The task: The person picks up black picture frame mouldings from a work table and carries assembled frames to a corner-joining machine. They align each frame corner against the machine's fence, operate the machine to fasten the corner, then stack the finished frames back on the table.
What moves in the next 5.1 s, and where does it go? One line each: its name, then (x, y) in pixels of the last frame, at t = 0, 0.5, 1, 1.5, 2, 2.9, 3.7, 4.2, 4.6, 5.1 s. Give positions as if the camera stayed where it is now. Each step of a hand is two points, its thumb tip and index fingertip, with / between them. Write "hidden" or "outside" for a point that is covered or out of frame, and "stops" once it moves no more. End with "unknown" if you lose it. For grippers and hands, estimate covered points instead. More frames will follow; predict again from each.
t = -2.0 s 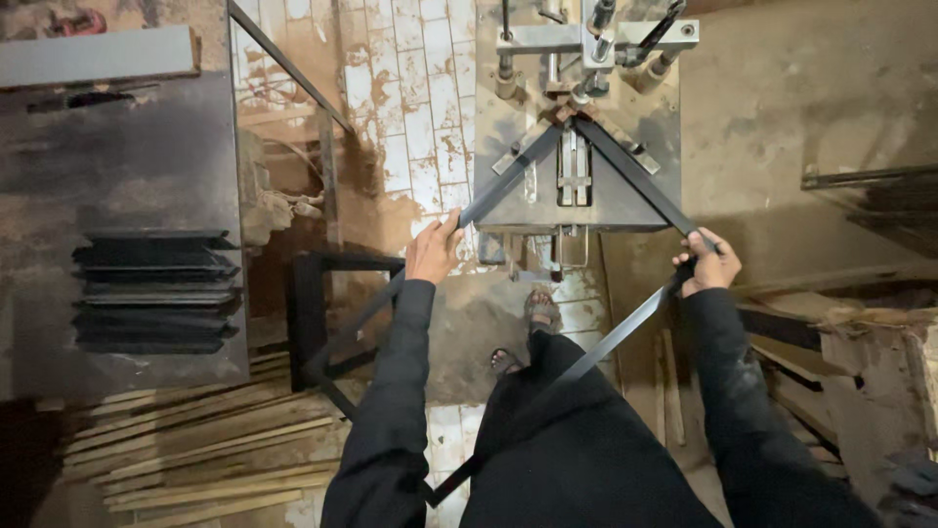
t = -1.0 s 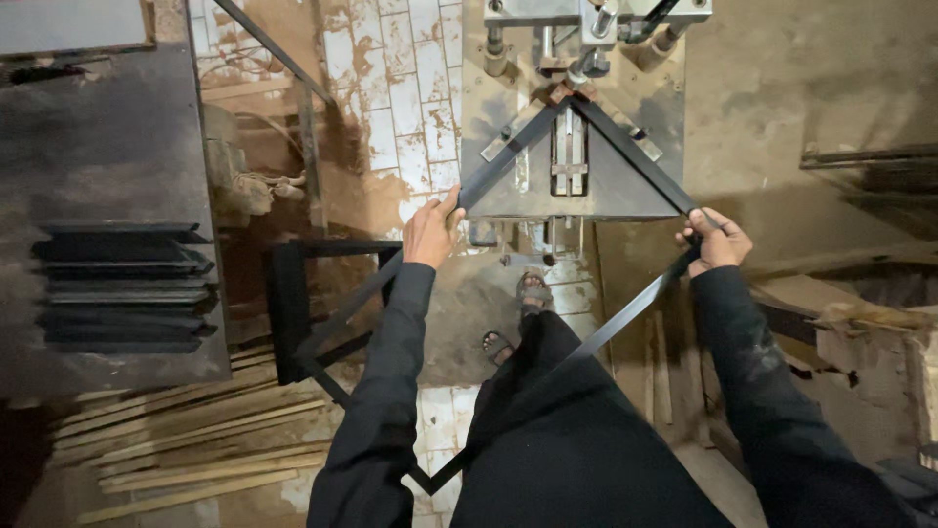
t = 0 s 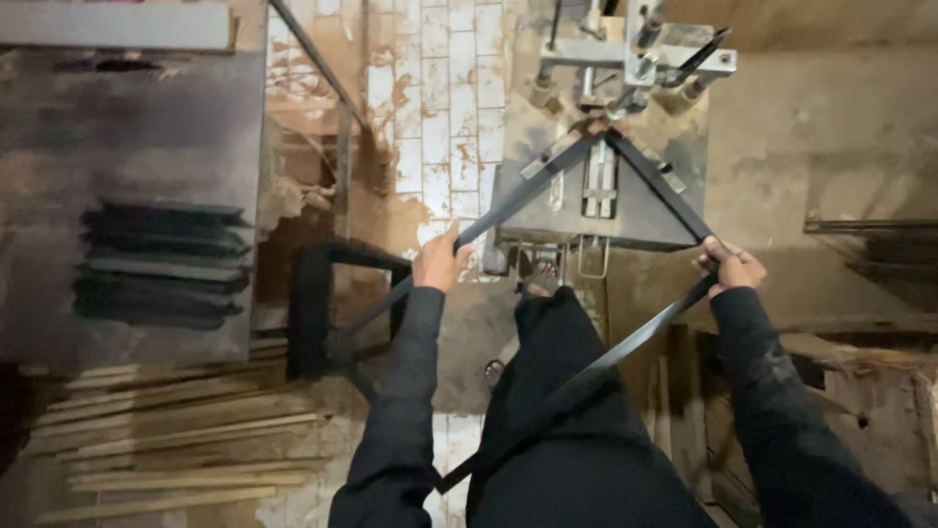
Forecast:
black rectangular picture frame: (520, 308) (476, 337) (421, 378) (359, 309) (361, 322) hidden hidden hidden hidden hidden
left hand: (475, 248)/(460, 238) (374, 367)/(336, 338) (397, 399)/(395, 381) (356, 322)/(349, 315) (431, 324)/(419, 309) outside outside outside outside outside
right hand: (707, 229)/(712, 230) (589, 348)/(581, 332) (497, 347)/(483, 307) (697, 410)/(702, 381) (703, 456)/(715, 431) outside outside outside outside outside

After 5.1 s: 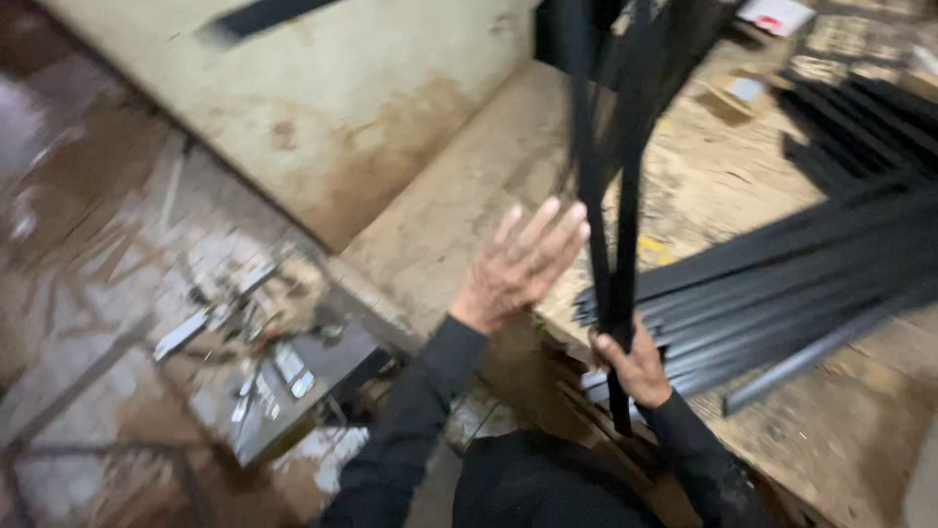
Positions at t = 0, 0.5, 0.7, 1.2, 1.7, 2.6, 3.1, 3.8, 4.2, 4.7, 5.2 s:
black L-shaped frame half: (589, 176) (149, 431) outside outside (241, 511) (247, 522) outside outside (107, 514) (403, 460) (425, 440)
black L-shaped frame half: (630, 183) (354, 218) (390, 223) (399, 428) (417, 445) (428, 421) (430, 409) (396, 484) outside outside outside
left hand: (555, 254)/(580, 219) (126, 445)/(129, 414) outside outside outside (273, 470)/(259, 451) outside outside outside (233, 503)/(216, 483) (276, 451)/(261, 434)
right hand: (598, 337)/(604, 324) (453, 367)/(432, 340) (409, 320)/(413, 291) (408, 336)/(414, 321) (411, 349)/(421, 337) (410, 332)/(414, 327) (409, 326)/(412, 323) (308, 448)/(279, 413) (223, 489)/(233, 475) (413, 372)/(419, 347) (409, 332)/(413, 323)

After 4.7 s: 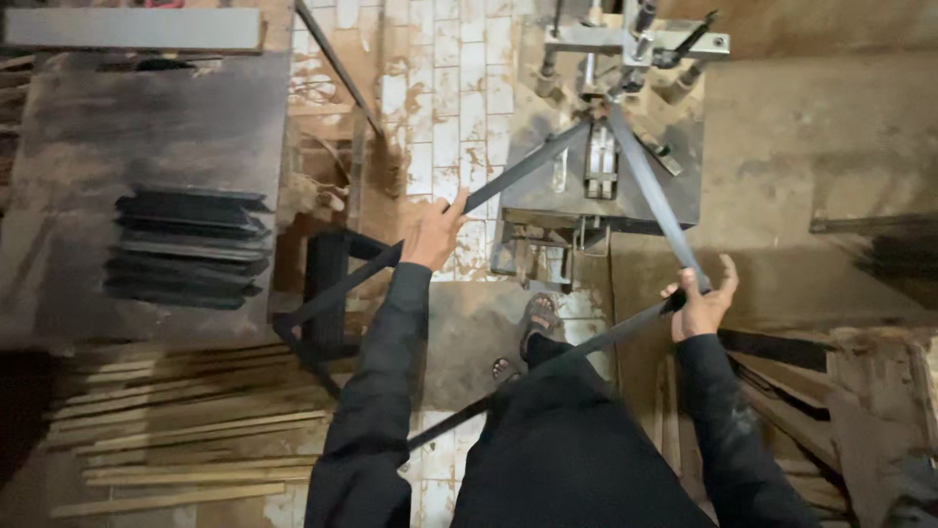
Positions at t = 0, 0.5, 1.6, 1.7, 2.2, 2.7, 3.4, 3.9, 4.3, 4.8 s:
black L-shaped frame half: (623, 330) (638, 328) (653, 325) (659, 317) (539, 351) (430, 340) (382, 300) hidden hidden hidden
black L-shaped frame half: (410, 246) (436, 256) (442, 263) (440, 263) (440, 296) (431, 362) (390, 311) hidden hidden hidden
left hand: (466, 218)/(466, 189) (509, 207)/(508, 181) (507, 222)/(497, 194) (484, 241)/(476, 216) (397, 346)/(368, 320) (401, 373)/(396, 362) (364, 319)/(349, 305) (750, 407)/(761, 388) outside outside
right hand: (689, 268)/(716, 253) (711, 228)/(720, 224) (713, 219)/(714, 218) (715, 221)/(718, 221) (591, 308)/(585, 301) (566, 315)/(571, 280) (759, 436)/(777, 435) (785, 513)/(796, 503) outside outside

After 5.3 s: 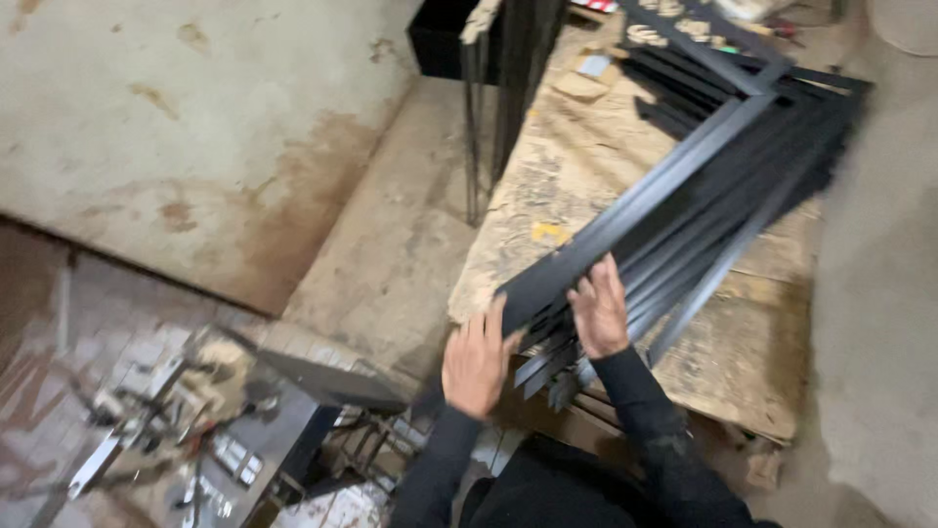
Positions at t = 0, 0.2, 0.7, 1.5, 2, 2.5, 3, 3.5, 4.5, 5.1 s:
black L-shaped frame half: (645, 198) (529, 193) outside outside outside outside outside outside outside outside
black L-shaped frame half: (660, 210) (549, 195) outside (174, 433) (400, 493) (405, 459) (395, 443) (403, 444) (380, 493) outside
left hand: (513, 339)/(497, 296) (473, 402)/(436, 365) outside outside outside outside outside outside outside outside
right hand: (602, 264)/(590, 246) (494, 292)/(494, 270) outside/(328, 518) (285, 435)/(276, 417) (371, 409)/(376, 396) (361, 377)/(367, 365) (347, 366)/(354, 356) (353, 369)/(358, 361) (296, 416)/(297, 381) outside

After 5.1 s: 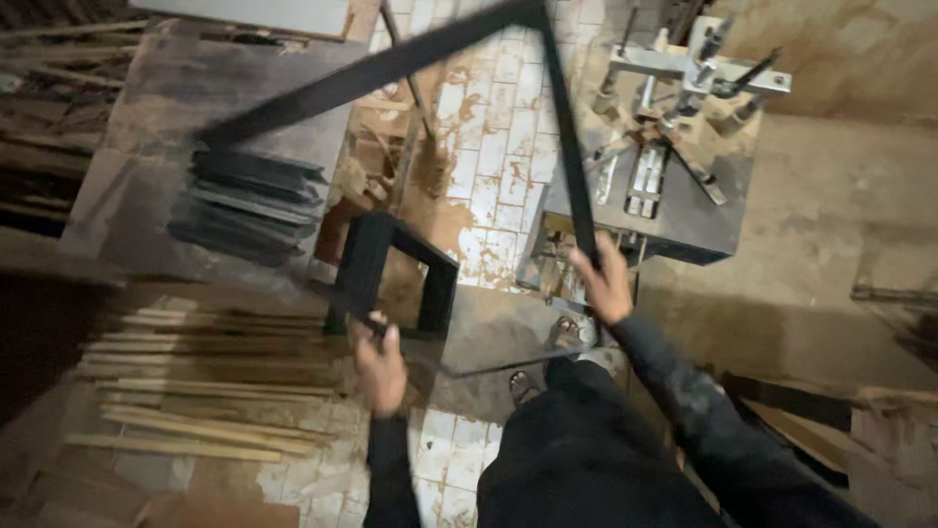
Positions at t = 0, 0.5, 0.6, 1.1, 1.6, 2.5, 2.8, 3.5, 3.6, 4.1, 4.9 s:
black L-shaped frame half: (564, 132) (652, 372) (661, 364) (673, 340) (677, 340) (542, 359) (469, 340) (410, 281) (405, 283) hidden hidden
black L-shaped frame half: (396, 345) (466, 252) (467, 254) (481, 246) (484, 252) (466, 308) (467, 361) (417, 293) (411, 293) hidden hidden
left hand: (388, 333)/(356, 319) (520, 235)/(524, 211) (527, 231)/(532, 208) (539, 221)/(544, 197) (545, 223)/(548, 197) (429, 332)/(422, 298) (409, 370)/(417, 349) (392, 297)/(383, 284) (389, 297)/(379, 284) (785, 449)/(802, 430) outside
right hand: (570, 252)/(580, 251) (729, 310)/(737, 302) (734, 298)/(743, 292) (746, 264)/(750, 260) (744, 270)/(747, 268) (572, 331)/(574, 321) (525, 325)/(535, 291) (735, 459)/(788, 459) (728, 466)/(772, 462) outside outside

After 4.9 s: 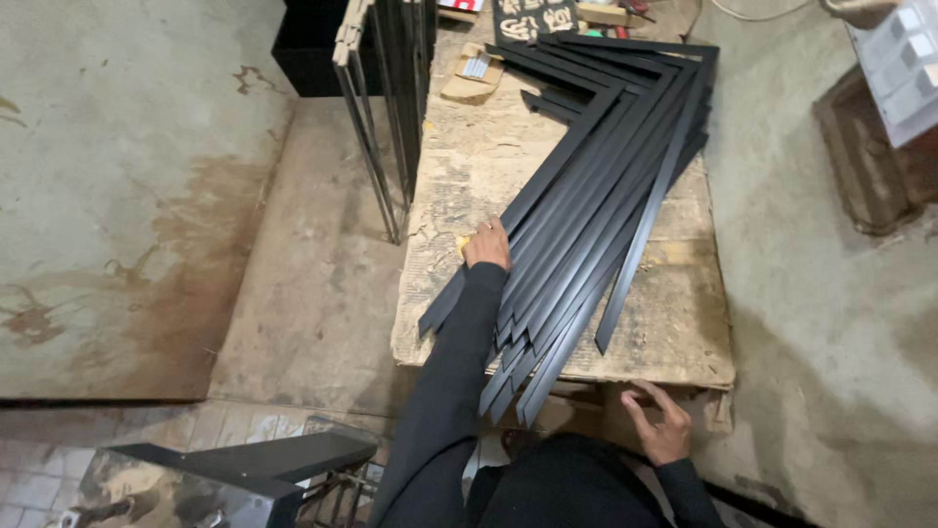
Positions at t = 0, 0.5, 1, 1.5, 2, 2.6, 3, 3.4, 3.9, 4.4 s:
black L-shaped frame half: (550, 173) (513, 186) outside outside outside outside outside outside outside outside
black L-shaped frame half: (567, 176) (540, 178) outside outside (401, 525) (391, 492) (397, 477) (406, 472) (401, 471) (385, 508)
left hand: (503, 239)/(494, 218) (450, 388)/(426, 351) outside outside outside outside outside outside outside outside
right hand: (630, 398)/(637, 380) (474, 270)/(472, 251) outside outside (319, 476)/(319, 459) (282, 452)/(288, 436) (288, 448)/(293, 437) (302, 445)/(305, 436) (290, 445)/(291, 439) (269, 468)/(284, 439)

